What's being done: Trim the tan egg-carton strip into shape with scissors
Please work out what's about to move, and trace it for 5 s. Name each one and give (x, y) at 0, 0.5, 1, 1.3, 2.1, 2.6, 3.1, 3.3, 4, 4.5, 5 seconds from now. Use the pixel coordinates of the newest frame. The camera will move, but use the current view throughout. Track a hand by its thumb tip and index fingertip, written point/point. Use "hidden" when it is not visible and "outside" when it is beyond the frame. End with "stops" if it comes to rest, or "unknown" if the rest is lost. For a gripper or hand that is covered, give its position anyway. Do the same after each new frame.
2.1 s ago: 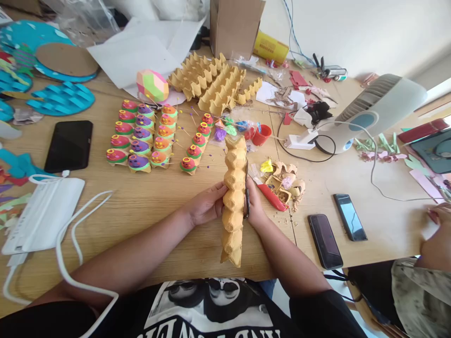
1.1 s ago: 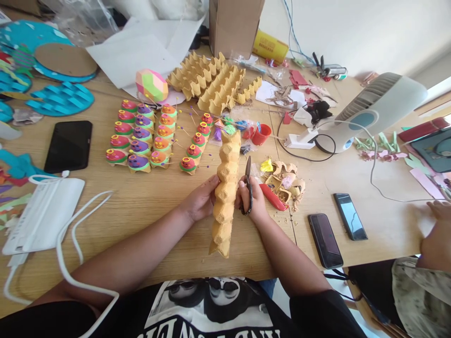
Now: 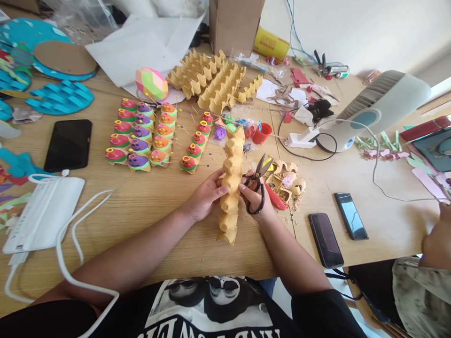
tan egg-carton strip: (231, 185) (216, 169) (216, 168) (223, 174) (231, 196) (220, 198) (217, 196) (215, 197) (212, 201) stops
black-handled scissors: (256, 180) (246, 185) (253, 183) (252, 182) (258, 181) (249, 182) (235, 187) (236, 186) (237, 184) stops
left hand: (229, 187)/(233, 169) (211, 173)/(213, 154) (209, 170)/(209, 152) (217, 179)/(215, 157) (221, 185)/(230, 177) (216, 176)/(219, 166) (209, 172)/(213, 157) (207, 171)/(215, 161) (203, 165)/(217, 172) (203, 165)/(217, 171) (206, 168)/(218, 170)
right hand: (240, 185)/(247, 176) (230, 195)/(237, 183) (237, 187)/(245, 178) (237, 184)/(245, 177) (241, 184)/(249, 178) (233, 188)/(240, 178) (228, 195)/(230, 182) (230, 192)/(230, 177) (233, 190)/(234, 177) (235, 189)/(235, 176) (231, 188)/(236, 178)

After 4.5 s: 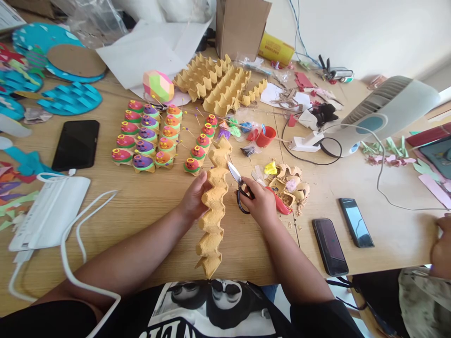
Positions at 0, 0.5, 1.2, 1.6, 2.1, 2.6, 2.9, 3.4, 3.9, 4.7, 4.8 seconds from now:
tan egg-carton strip: (214, 204) (216, 204) (223, 201) (222, 201) (223, 202) (225, 203) (225, 204) (229, 211) (234, 214) stops
black-handled scissors: (240, 185) (242, 184) (241, 186) (241, 185) (244, 183) (243, 186) (244, 186) (256, 176) (264, 174) stops
left hand: (207, 168)/(220, 174) (210, 170)/(221, 173) (218, 177)/(221, 166) (216, 177)/(220, 164) (218, 179)/(223, 169) (222, 181)/(225, 170) (223, 182)/(226, 172) (228, 183)/(235, 175) (233, 188)/(242, 181) stops
right hand: (237, 192)/(238, 179) (234, 191)/(239, 181) (238, 193)/(238, 178) (239, 193)/(239, 178) (236, 189)/(241, 178) (239, 189)/(241, 179) (240, 187)/(241, 179) (253, 180)/(252, 171) (261, 176)/(261, 168) (265, 174)/(263, 168) (266, 174)/(263, 168)

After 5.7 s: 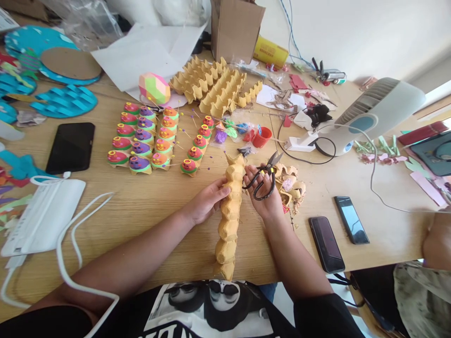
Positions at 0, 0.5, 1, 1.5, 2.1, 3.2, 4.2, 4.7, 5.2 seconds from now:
tan egg-carton strip: (230, 212) (226, 201) (215, 201) (213, 204) (213, 203) (219, 204) (215, 214) (192, 178) (196, 167)
black-handled scissors: (266, 173) (257, 174) (244, 187) (244, 187) (239, 186) (251, 180) (266, 176) (264, 178) (274, 181)
left hand: (231, 188)/(238, 181) (221, 181)/(226, 172) (215, 177)/(220, 167) (217, 179)/(221, 171) (210, 172)/(220, 170) (217, 178)/(223, 168) (227, 188)/(236, 181) (214, 171)/(225, 167) (232, 197)/(238, 184)
right hand: (264, 173)/(262, 166) (256, 175)/(254, 167) (238, 186)/(237, 184) (237, 186)/(236, 187) (232, 191)/(235, 181) (240, 182)/(245, 177) (254, 176)/(260, 170) (252, 181)/(259, 171) (260, 179)/(269, 174)

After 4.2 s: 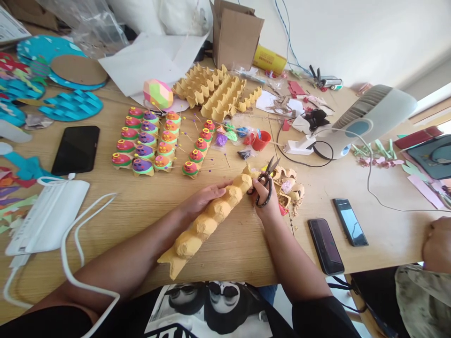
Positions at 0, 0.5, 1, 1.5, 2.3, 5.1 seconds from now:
tan egg-carton strip: (215, 215) (193, 180) (197, 169) (200, 184) (182, 188) hidden
black-handled scissors: (265, 178) (263, 180) (272, 182) (266, 184) (257, 182) (238, 197)
left hand: (227, 189)/(236, 183) (214, 173)/(225, 169) (232, 199)/(238, 186) (227, 188)/(231, 180) (218, 185)/(218, 169) unknown
right hand: (253, 178)/(259, 173) (252, 183)/(258, 173) (259, 181)/(268, 176) (250, 183)/(258, 178) (245, 183)/(251, 176) (228, 200)/(231, 194)

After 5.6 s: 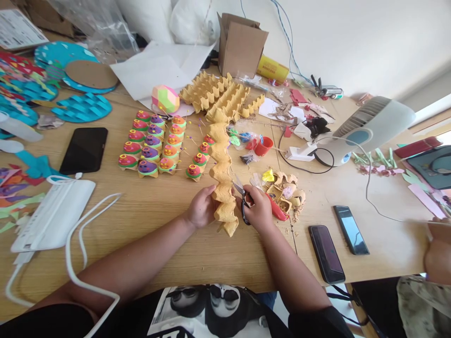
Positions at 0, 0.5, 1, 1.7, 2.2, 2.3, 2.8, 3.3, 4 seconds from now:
tan egg-carton strip: (223, 173) (225, 175) (224, 175) (224, 171) (227, 163) (227, 163) (234, 165) (228, 189) (213, 220)
black-handled scissors: (244, 196) (243, 194) (243, 193) (251, 194) (248, 193) (248, 192) (249, 194) (257, 194) (264, 186)
left hand: (216, 184)/(229, 191) (219, 186)/(232, 194) (221, 187)/(233, 196) (221, 184)/(233, 188) (228, 192)/(234, 188) (229, 193)/(234, 189) (233, 198)/(239, 190) (219, 179)/(235, 190) (205, 198)/(230, 208)
right hand: (237, 197)/(239, 192) (238, 195)/(240, 190) (240, 195)/(242, 190) (241, 192)/(243, 189) (236, 198)/(240, 188) (235, 199)/(240, 188) (235, 202)/(241, 188) (254, 203)/(243, 196) (272, 178)/(256, 183)

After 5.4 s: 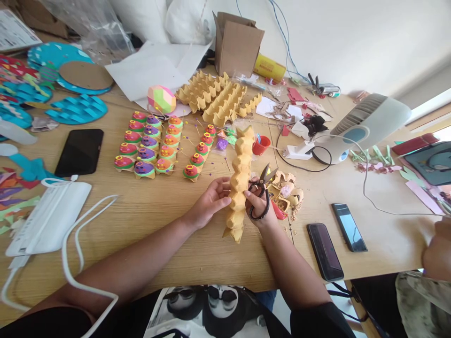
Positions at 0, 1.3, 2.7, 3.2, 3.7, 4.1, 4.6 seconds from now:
tan egg-carton strip: (240, 183) (184, 137) (180, 140) (189, 151) stops
black-handled scissors: (260, 189) (236, 201) (245, 197) (234, 203) stops
left hand: (230, 198)/(231, 180) (208, 184)/(195, 166) (205, 184)/(195, 166) (196, 182)/(195, 166) (189, 180)/(196, 166) stops
right hand: (245, 192)/(251, 181) (231, 206)/(230, 200) (239, 200)/(237, 193) (232, 206)/(230, 200) stops

